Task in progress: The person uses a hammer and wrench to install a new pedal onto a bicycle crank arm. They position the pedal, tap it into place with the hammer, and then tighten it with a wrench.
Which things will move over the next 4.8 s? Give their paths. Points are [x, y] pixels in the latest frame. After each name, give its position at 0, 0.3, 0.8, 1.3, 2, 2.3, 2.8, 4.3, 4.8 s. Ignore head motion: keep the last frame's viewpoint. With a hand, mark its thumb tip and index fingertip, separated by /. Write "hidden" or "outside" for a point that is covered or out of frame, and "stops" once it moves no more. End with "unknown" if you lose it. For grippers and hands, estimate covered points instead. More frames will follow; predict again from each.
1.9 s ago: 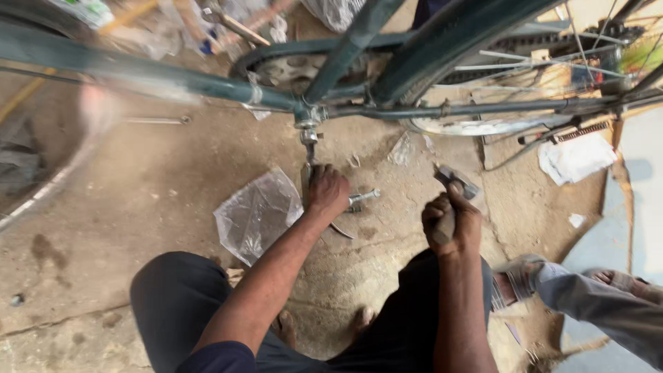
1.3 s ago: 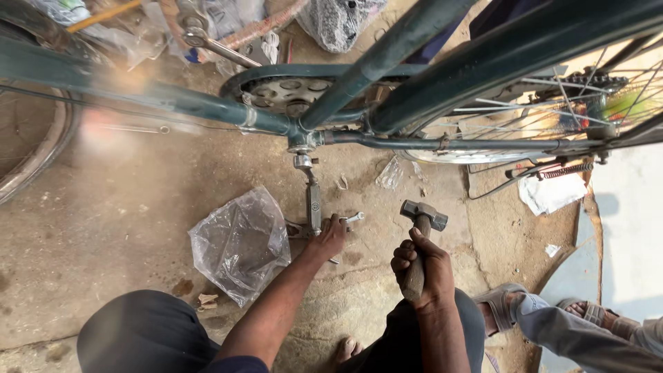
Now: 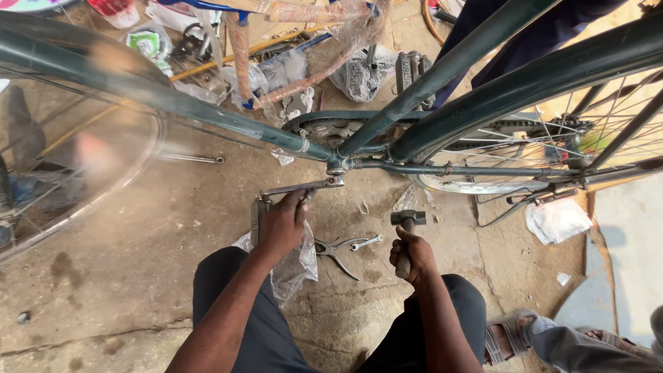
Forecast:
hammer with wooden handle: [406, 238] [387, 241] [384, 220] [331, 194] [329, 199] [354, 168] [324, 181] [322, 157] [319, 170]
silver crank arm with pedal: [267, 202] [249, 212] stops
thin metal punch rod: [307, 197] [302, 161] [317, 166] [319, 177] [312, 179] [307, 172] [310, 170] [304, 172] [303, 166]
left hand: [304, 207]/[304, 190] [314, 169]/[310, 160] [327, 172]/[326, 169] [334, 179]/[332, 167] [325, 180]/[324, 168] [320, 177]/[319, 170] [321, 177]/[320, 170] [318, 174]/[315, 170] [312, 169]/[309, 168]
right hand: [399, 227]/[400, 233] [376, 246]/[379, 244] [363, 247]/[388, 202] [326, 221]/[335, 164] [329, 222]/[344, 163] [343, 204]/[361, 141] [316, 215]/[330, 146] [330, 198]/[344, 146] [322, 212]/[333, 155]

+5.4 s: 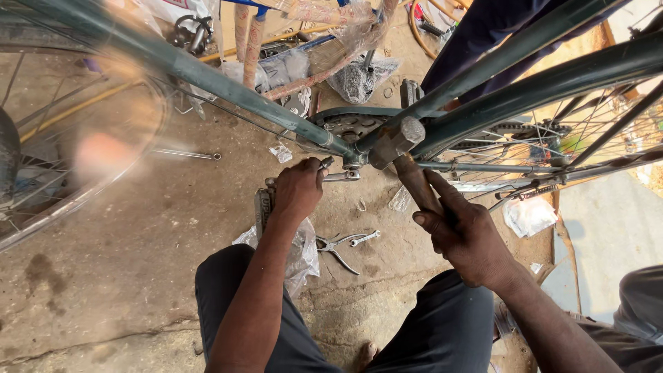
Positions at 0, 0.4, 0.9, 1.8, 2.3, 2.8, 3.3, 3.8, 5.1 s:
hammer with wooden handle: [412, 178] [427, 193] [428, 200] [485, 154] [427, 179] [409, 186] [402, 186] [374, 227] [341, 270]
silver crank arm with pedal: [269, 197] [269, 197] [269, 197] [269, 197] [269, 197] [269, 197] [269, 197] [305, 180] [281, 202]
thin metal punch rod: [325, 164] [357, 161] [360, 160] [364, 162] [364, 164] [366, 165] hidden hidden [360, 169]
left hand: [326, 170]/[318, 169] [364, 166]/[364, 159] [366, 166]/[365, 153] [369, 170]/[369, 155] [369, 172]/[366, 161] [371, 171]/[371, 159] [365, 168]/[365, 156] [311, 170]/[313, 155] [279, 187]/[283, 177]
right hand: [418, 219]/[429, 172] [422, 225]/[444, 171] [420, 223]/[440, 176] [472, 197]/[500, 143] [426, 200]/[437, 155] [411, 207]/[421, 170] [407, 210]/[413, 170] [370, 235]/[381, 209] [327, 221]/[330, 205]

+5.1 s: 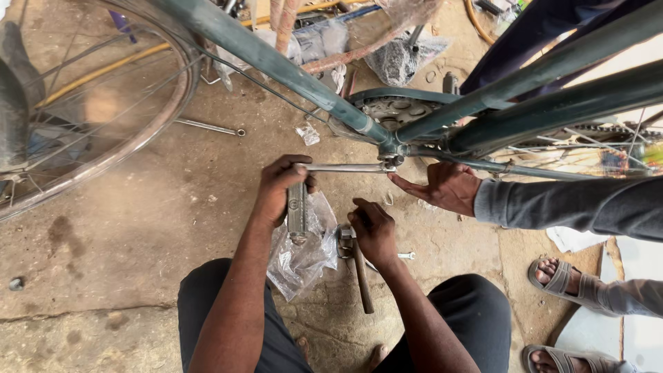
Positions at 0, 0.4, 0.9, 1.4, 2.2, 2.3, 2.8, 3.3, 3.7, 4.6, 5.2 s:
silver crank arm with pedal: [302, 192] [303, 189] [306, 187] [344, 179] [438, 188] [439, 187] [430, 181] [439, 201] [422, 187] [428, 193] [434, 193]
thin metal punch rod: [395, 162] [395, 162] [400, 160] [413, 162] [419, 172] [422, 172] [424, 169] [482, 177] [459, 174] [423, 169] [424, 169]
left hand: [302, 174]/[308, 162] [298, 169]/[307, 160] [290, 157]/[313, 154] [338, 129]/[349, 146] [449, 125]/[438, 155] [452, 123]/[441, 152] [444, 119]/[433, 147] [454, 134]/[454, 115] [435, 122]/[437, 131] [443, 131]/[428, 158] [448, 130]/[436, 153]
right hand: [352, 216]/[356, 198] [350, 199]/[361, 165] [390, 164]/[394, 157] [419, 159]/[410, 159] [435, 168]/[422, 169] [438, 165]/[424, 167] [442, 160]/[425, 164] [405, 170]/[430, 141] [400, 177]/[417, 157] [422, 168]/[410, 174] [399, 180]/[392, 174]

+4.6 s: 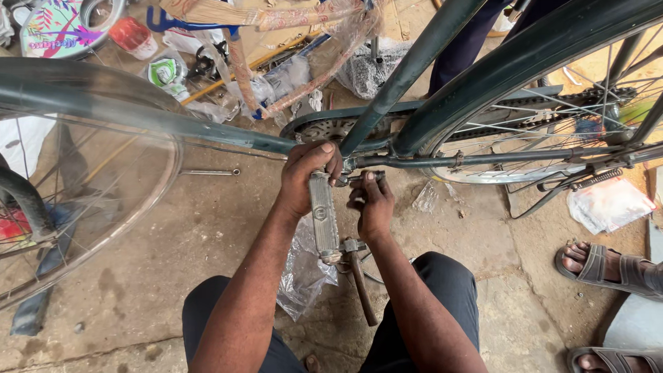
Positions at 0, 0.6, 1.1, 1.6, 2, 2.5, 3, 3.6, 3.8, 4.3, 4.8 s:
silver crank arm with pedal: [322, 204] [332, 202] [322, 211] [321, 204] [318, 191] [326, 189] [335, 202] [290, 198] [273, 215] [285, 229] [340, 234]
thin metal punch rod: [365, 177] [366, 177] [366, 177] [366, 177] [362, 177] [366, 177] [421, 181] [358, 193] [338, 197] [290, 205] [290, 205]
left hand: [324, 146]/[325, 171] [332, 144]/[334, 164] [321, 160]/[322, 179] [323, 148]/[325, 167] [320, 135]/[322, 157] [326, 133]/[328, 158] [338, 149]/[338, 170] [284, 145]/[290, 164] [254, 179]/[262, 196] [270, 205]/[279, 214] [352, 251]/[348, 252]
right hand: [368, 175]/[360, 183] [347, 191]/[341, 186] [346, 192]/[341, 188] [352, 188]/[350, 187] [369, 170]/[361, 172] [371, 165]/[372, 179] [434, 173]/[429, 179] [340, 207]/[337, 186] [348, 215]/[340, 189] [360, 205]/[354, 189] [346, 235]/[342, 206]

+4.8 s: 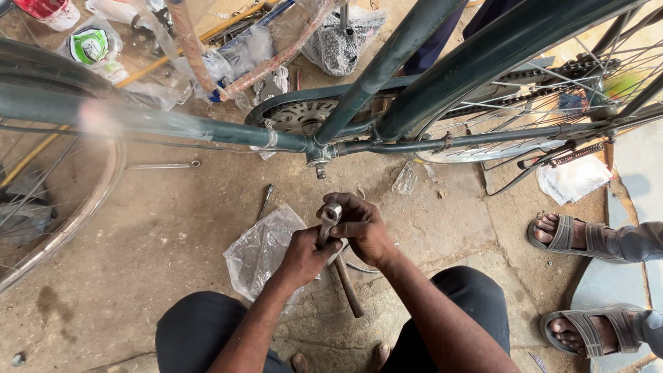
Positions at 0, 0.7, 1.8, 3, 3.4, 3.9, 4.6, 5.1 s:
silver crank arm with pedal: [325, 230] [320, 219] [322, 216] [306, 188] [314, 174] [315, 173] [309, 173] [310, 173]
left hand: [339, 246]/[334, 247] [321, 223]/[326, 235] [327, 233]/[325, 234] [327, 198]/[321, 197] [332, 191]/[327, 186] [334, 189]/[330, 186] [330, 187]/[324, 180] [331, 186]/[323, 181]
right hand: [334, 233]/[327, 200] [331, 220]/[327, 214] [323, 235]/[319, 240] [337, 194]/[338, 186] [344, 199]/[343, 196] [342, 209]/[343, 206] [343, 219]/[343, 215] [338, 221]/[338, 216]

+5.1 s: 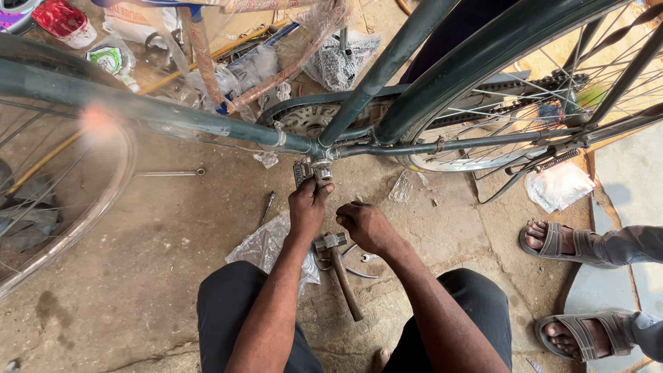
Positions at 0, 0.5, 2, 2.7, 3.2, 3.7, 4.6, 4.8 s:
silver crank arm with pedal: [313, 174] [313, 174] [301, 252] [268, 237] [271, 232] [265, 232] [282, 221] [289, 227]
left hand: [333, 186]/[325, 183] [333, 188]/[325, 184] [298, 181]/[287, 167] [243, 218]/[256, 217] [255, 214]/[247, 206] [233, 215]/[231, 223] [237, 219]/[250, 221] [263, 222]/[291, 227]
right hand: [340, 218]/[339, 214] [341, 210]/[339, 203] [328, 208]/[320, 212] [320, 235]/[313, 233] [300, 262]/[302, 254] [291, 259]/[301, 258] [298, 249]/[303, 248] [303, 252]/[301, 245]

